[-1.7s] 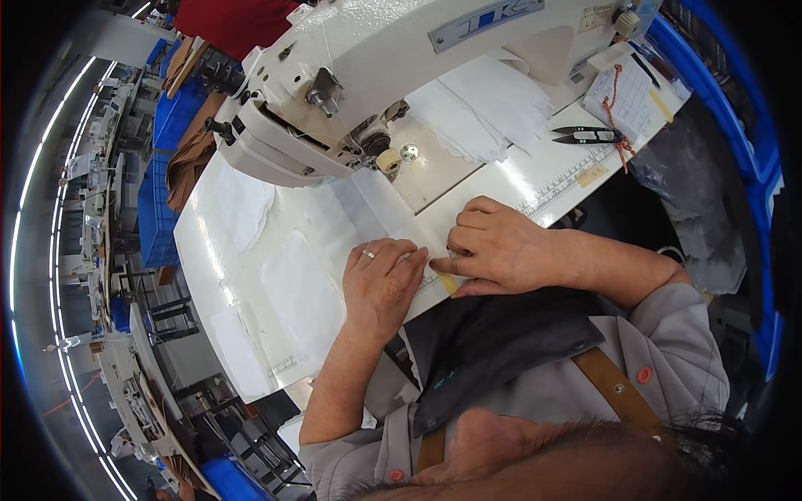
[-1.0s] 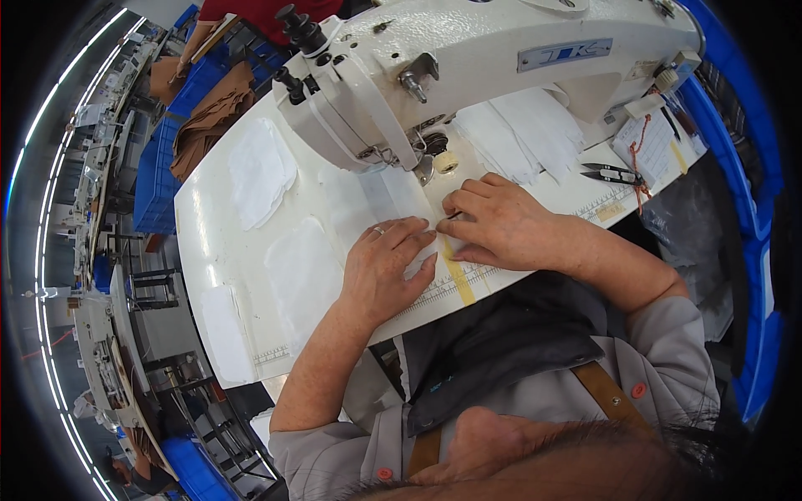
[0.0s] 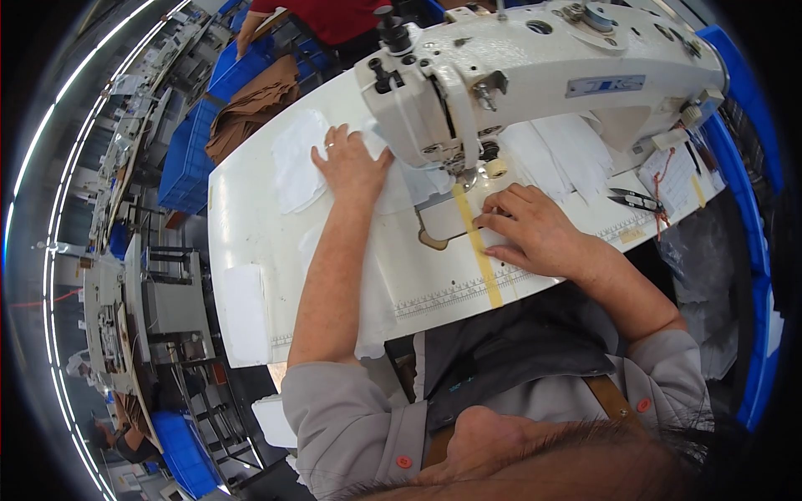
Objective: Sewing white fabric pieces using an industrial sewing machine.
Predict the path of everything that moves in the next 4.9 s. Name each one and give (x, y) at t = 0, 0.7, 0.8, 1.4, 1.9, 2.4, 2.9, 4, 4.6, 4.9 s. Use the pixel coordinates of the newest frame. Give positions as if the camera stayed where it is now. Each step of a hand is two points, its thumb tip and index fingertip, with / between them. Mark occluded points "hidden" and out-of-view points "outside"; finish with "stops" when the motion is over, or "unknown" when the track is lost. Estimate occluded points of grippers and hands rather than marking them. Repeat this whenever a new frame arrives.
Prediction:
white fabric panel with edge strip: (373, 160) (314, 158) stops
thin white fabric panel: (363, 278) (363, 278) (363, 278) (338, 280) (325, 288) (459, 263) (458, 268) (446, 271) (446, 255) (445, 255)
narrow white fabric strip: hidden hidden hidden hidden hidden hidden (555, 147) (466, 273) (452, 243) (453, 244)
left hand: (370, 145)/(353, 133) (303, 180)/(290, 175) (337, 232)/(327, 227) (375, 294)/(366, 277) (292, 245)/(296, 242) (475, 287)/(474, 256) (474, 264)/(445, 199) (441, 212)/(435, 197) (441, 199)/(440, 192) (442, 200)/(441, 193)
right hand: (492, 256)/(483, 228) (497, 253)/(486, 225) (498, 252)/(487, 226) (435, 323)/(420, 307) (446, 311)/(431, 292) (489, 275)/(480, 244) (561, 150)/(568, 137) (494, 280)/(476, 265) (494, 268)/(476, 250) (495, 269)/(478, 249)

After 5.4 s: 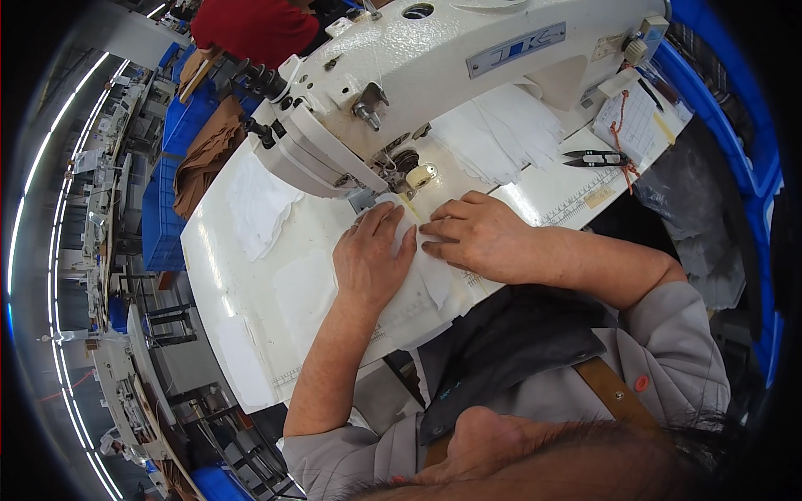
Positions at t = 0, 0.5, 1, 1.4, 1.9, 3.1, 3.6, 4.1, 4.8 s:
thin white fabric panel: (395, 273) (391, 253) (377, 241) (380, 247) (377, 242) (342, 190) (334, 187) (262, 196) (259, 203)
narrow white fabric strip: (420, 254) (412, 241) (402, 234) (403, 239) (401, 235) (368, 188) (341, 172) (260, 189) hidden
thin white fabric panel: (303, 297) (303, 297) (303, 297) (303, 297) (303, 297) (303, 297) (303, 297) (303, 297) (378, 312)
left hand: (405, 230)/(402, 211) (398, 221)/(393, 195) (431, 287)/(421, 250) (423, 270)/(422, 264) (436, 276)/(438, 270) (370, 195)/(369, 183) (327, 165)/(316, 154) (251, 216)/(236, 215) (385, 288)/(381, 281)
right hand: (454, 256)/(433, 245) (442, 245)/(423, 233) (445, 253)/(424, 229) (470, 295)/(447, 269) (475, 302)/(456, 279) (463, 273)/(444, 243) (467, 271)/(444, 243) (468, 268)/(446, 240) (452, 274)/(438, 258)

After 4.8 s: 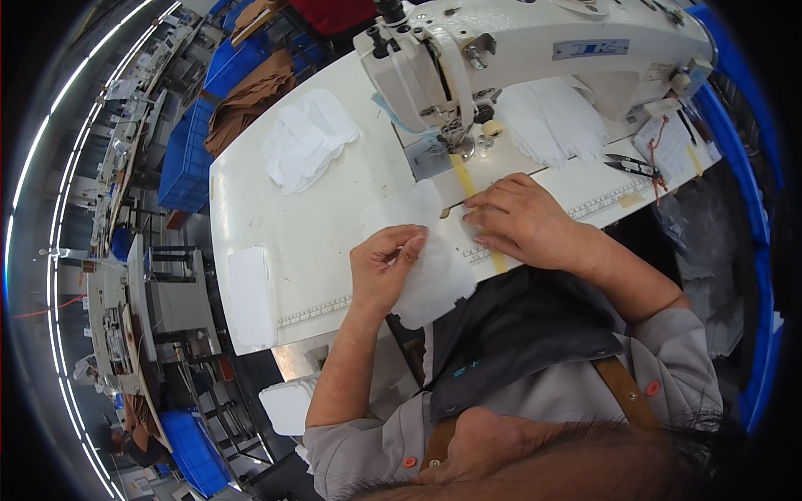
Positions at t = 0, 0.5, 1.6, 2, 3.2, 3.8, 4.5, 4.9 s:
thin white fabric panel: (420, 253) (436, 217) (468, 210) (469, 213) (427, 220) (426, 219) (436, 216) (438, 201)
narrow white fabric strip: hidden hidden (539, 113) (550, 113) (443, 218) (441, 212) (454, 215) (454, 202)
left hand: (420, 242)/(417, 235) (460, 239)/(438, 176) (482, 233)/(485, 214) (480, 237)/(482, 219) (420, 165)/(418, 158) (420, 161)/(413, 153) (447, 207)/(442, 175) (445, 196)/(444, 163)
right hand: (487, 241)/(479, 221) (552, 123)/(561, 109) (553, 113)/(566, 101) (564, 113)/(575, 107) (472, 226)/(451, 205) (474, 221)/(454, 199) (485, 224)/(468, 204) (486, 212)/(469, 194)

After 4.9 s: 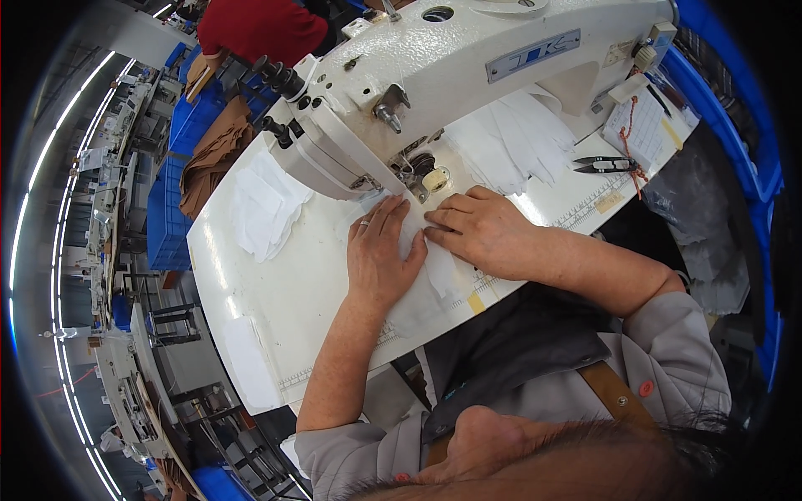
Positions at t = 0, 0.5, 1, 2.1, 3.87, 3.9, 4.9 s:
thin white fabric panel: (397, 261) (394, 251) (392, 249) (389, 248) (359, 193) (357, 190) (274, 175)
narrow white fabric strip: (422, 243) (419, 240) (418, 245) (417, 243) (385, 191) (383, 188) (267, 157)
left hand: (413, 236)/(404, 203) (436, 282)/(428, 239) (433, 294)/(447, 280) (437, 296)/(452, 283) (401, 226)/(405, 207) (399, 222)/(403, 204) (270, 165)/(249, 160)
right hand: (456, 247)/(435, 231) (455, 257)/(432, 234) (484, 299)/(474, 287) (492, 300)/(483, 290) (453, 248)/(434, 218) (454, 247)/(434, 217) (459, 239)/(436, 211)

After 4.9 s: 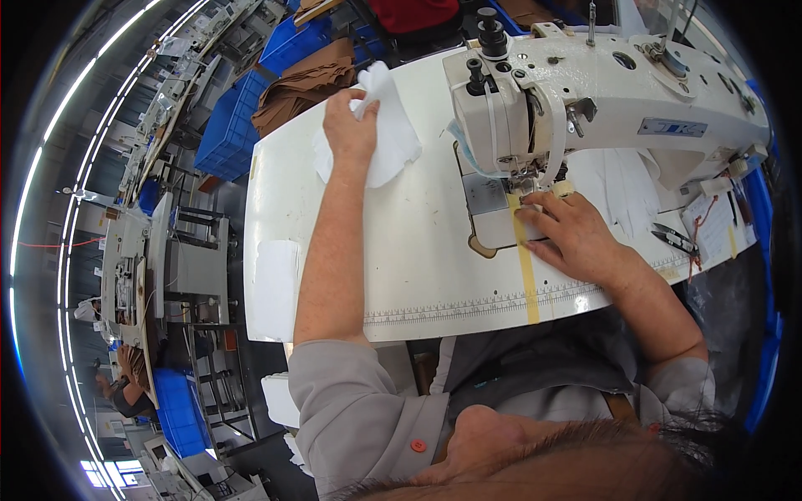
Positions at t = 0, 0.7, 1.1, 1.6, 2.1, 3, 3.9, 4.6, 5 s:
thin white fabric panel: (380, 119) (374, 143) stops
stack of white fabric panels: (274, 289) (279, 284) (312, 294) (457, 295) (478, 294) (475, 287) (474, 281) (487, 281) (486, 278)
left hand: (378, 108)/(359, 95) (301, 305)/(275, 289) (335, 319)/(326, 301) (448, 302)/(453, 290) (393, 317)/(405, 295) (454, 316)/(446, 310) (510, 318)/(490, 276) (470, 324)/(428, 288) (466, 329)/(425, 293)
right hand: (535, 250)/(526, 216) (539, 237)/(528, 211) (544, 227)/(533, 203) (505, 327)/(502, 295) (528, 321)/(532, 299) (501, 314)/(510, 303) (511, 285)/(519, 282) (545, 297)/(548, 267) (546, 298)/(537, 267)

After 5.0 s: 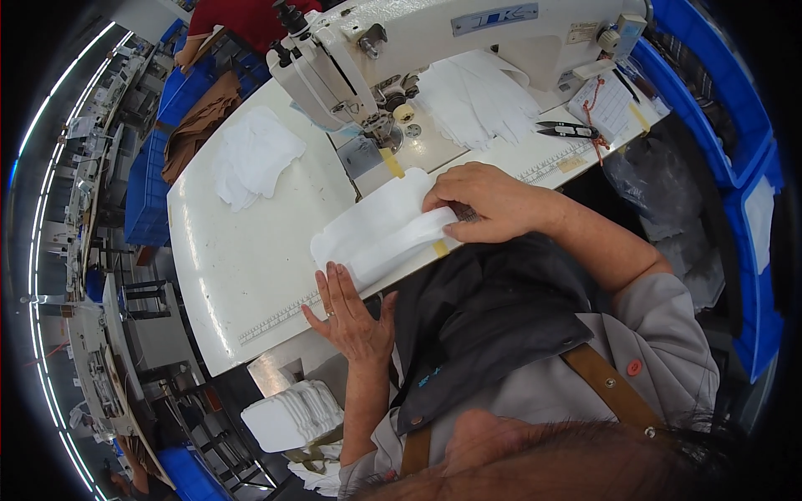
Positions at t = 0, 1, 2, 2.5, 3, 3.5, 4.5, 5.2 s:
left hand: (391, 288)/(338, 265) (430, 268)/(371, 223) (415, 258)/(410, 235) (417, 256)/(406, 243) (429, 239)/(406, 239) (417, 224)/(402, 236) (433, 260)/(406, 234) (410, 244)/(409, 234)
right hand: (450, 227)/(431, 203) (451, 270)/(429, 194) (453, 251)/(450, 239) (455, 252)/(460, 241) (456, 251)/(461, 238) (438, 231)/(435, 209) (452, 245)/(438, 211) (459, 217)/(451, 208)

